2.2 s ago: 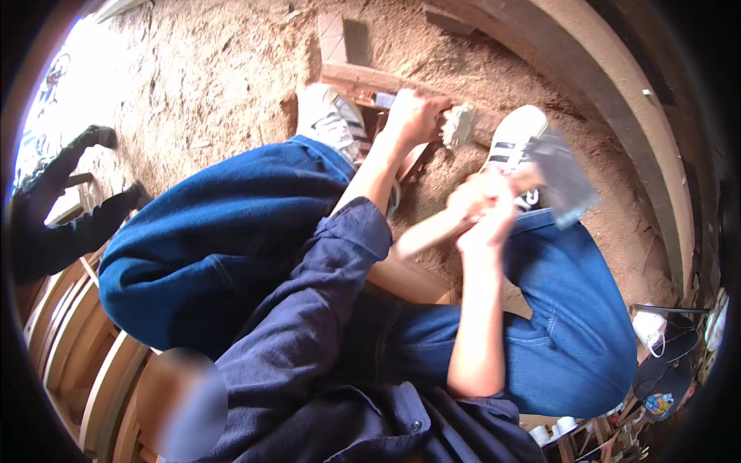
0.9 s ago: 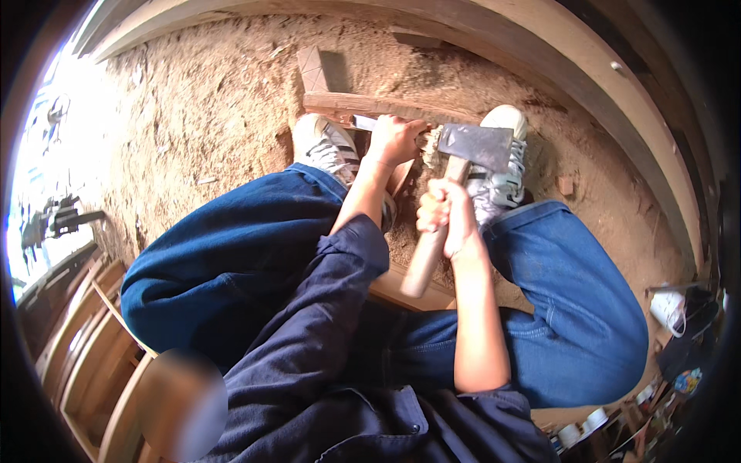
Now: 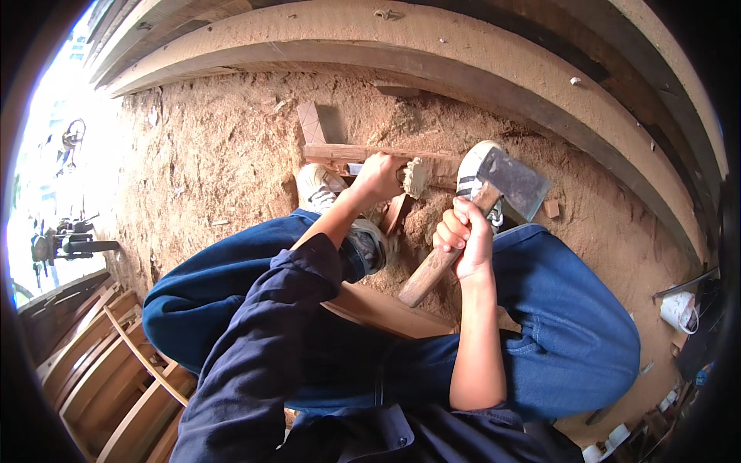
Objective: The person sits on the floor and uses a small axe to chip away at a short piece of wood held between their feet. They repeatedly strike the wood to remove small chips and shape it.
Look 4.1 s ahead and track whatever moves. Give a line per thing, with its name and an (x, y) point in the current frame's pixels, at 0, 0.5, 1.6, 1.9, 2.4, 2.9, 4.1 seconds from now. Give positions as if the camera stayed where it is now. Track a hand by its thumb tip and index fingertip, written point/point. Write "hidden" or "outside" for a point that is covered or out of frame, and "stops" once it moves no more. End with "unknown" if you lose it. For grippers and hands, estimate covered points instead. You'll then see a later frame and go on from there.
small axe with wooden handle: (486, 206) (427, 223) (482, 214) (473, 204) (452, 216) (420, 217) (448, 203)
left hand: (399, 179)/(408, 164) (391, 181)/(390, 177) (399, 180)/(402, 173) (398, 184)/(399, 179) (395, 182)/(399, 177) (391, 183)/(395, 179) (404, 187)/(403, 180)
right hand: (460, 199)/(466, 221) (401, 229)/(413, 244) (440, 208)/(442, 225) (441, 205)/(443, 224) (428, 212)/(432, 228) (408, 221)/(418, 233) (432, 202)/(441, 216)

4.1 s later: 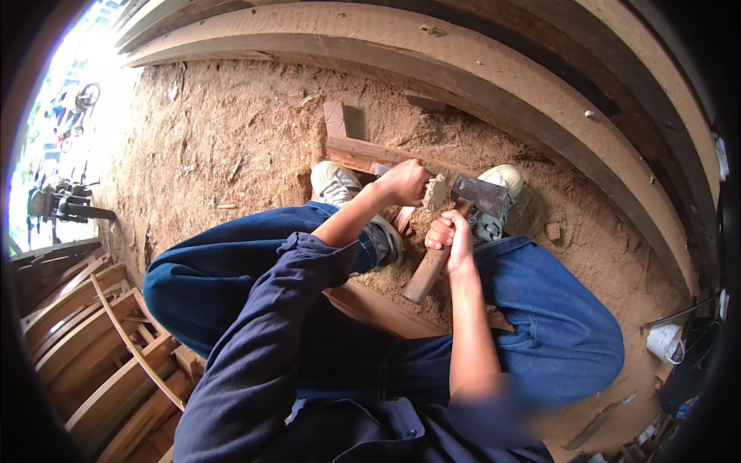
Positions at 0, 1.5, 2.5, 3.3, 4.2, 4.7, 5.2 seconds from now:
small axe with wooden handle: (461, 213) (469, 233) (482, 232) (468, 245) (491, 228) (477, 226) (467, 229)
chisel with frayed wooden handle: (409, 182) (424, 188) (424, 192) (418, 192) (424, 184) (416, 181) (417, 182)
left hand: (419, 194)/(419, 187) (435, 196)/(439, 190) (438, 203)/(442, 192) (430, 198)/(444, 187) (445, 196)/(448, 175) (440, 190)/(429, 180) (444, 170)/(434, 179)
right hand: (446, 210)/(453, 225) (443, 229)/(443, 253) (452, 228)/(456, 246) (439, 242)/(443, 255) (458, 224)/(462, 241) (445, 227)/(449, 238) (437, 232)/(443, 242)

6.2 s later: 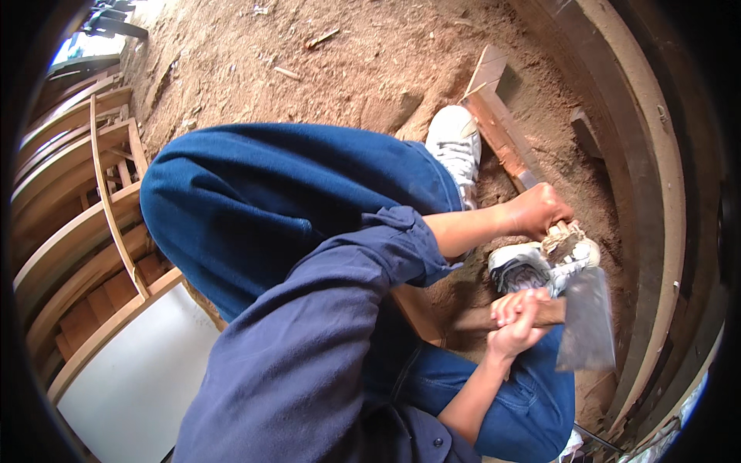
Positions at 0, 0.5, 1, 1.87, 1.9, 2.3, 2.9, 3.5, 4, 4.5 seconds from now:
small axe with wooden handle: (556, 314) (539, 295) (562, 327) (550, 303) (560, 314) (549, 310) (538, 290) (545, 292) (563, 299) (562, 295)
chisel with frayed wooden handle: (546, 213) (545, 213) (544, 210) (537, 214) (539, 218) (542, 212) (537, 210) (538, 210) (553, 229) (543, 217)
left hand: (556, 236)/(559, 225) (557, 236)/(562, 227) (561, 229)/(560, 221) (559, 230)/(559, 227) (558, 227)/(559, 226) (559, 230)/(560, 224) (553, 228)/(558, 223) (551, 226)/(562, 222) (567, 251)/(571, 245) (550, 242)/(561, 238)
right hand: (534, 290)/(528, 307) (507, 279)/(508, 291) (549, 296)/(542, 306) (535, 288)/(528, 302) (539, 290)/(531, 305) (527, 284)/(521, 298) (514, 275)/(516, 283) (525, 277)/(519, 292) (549, 285)/(544, 302) (551, 284)/(543, 299)

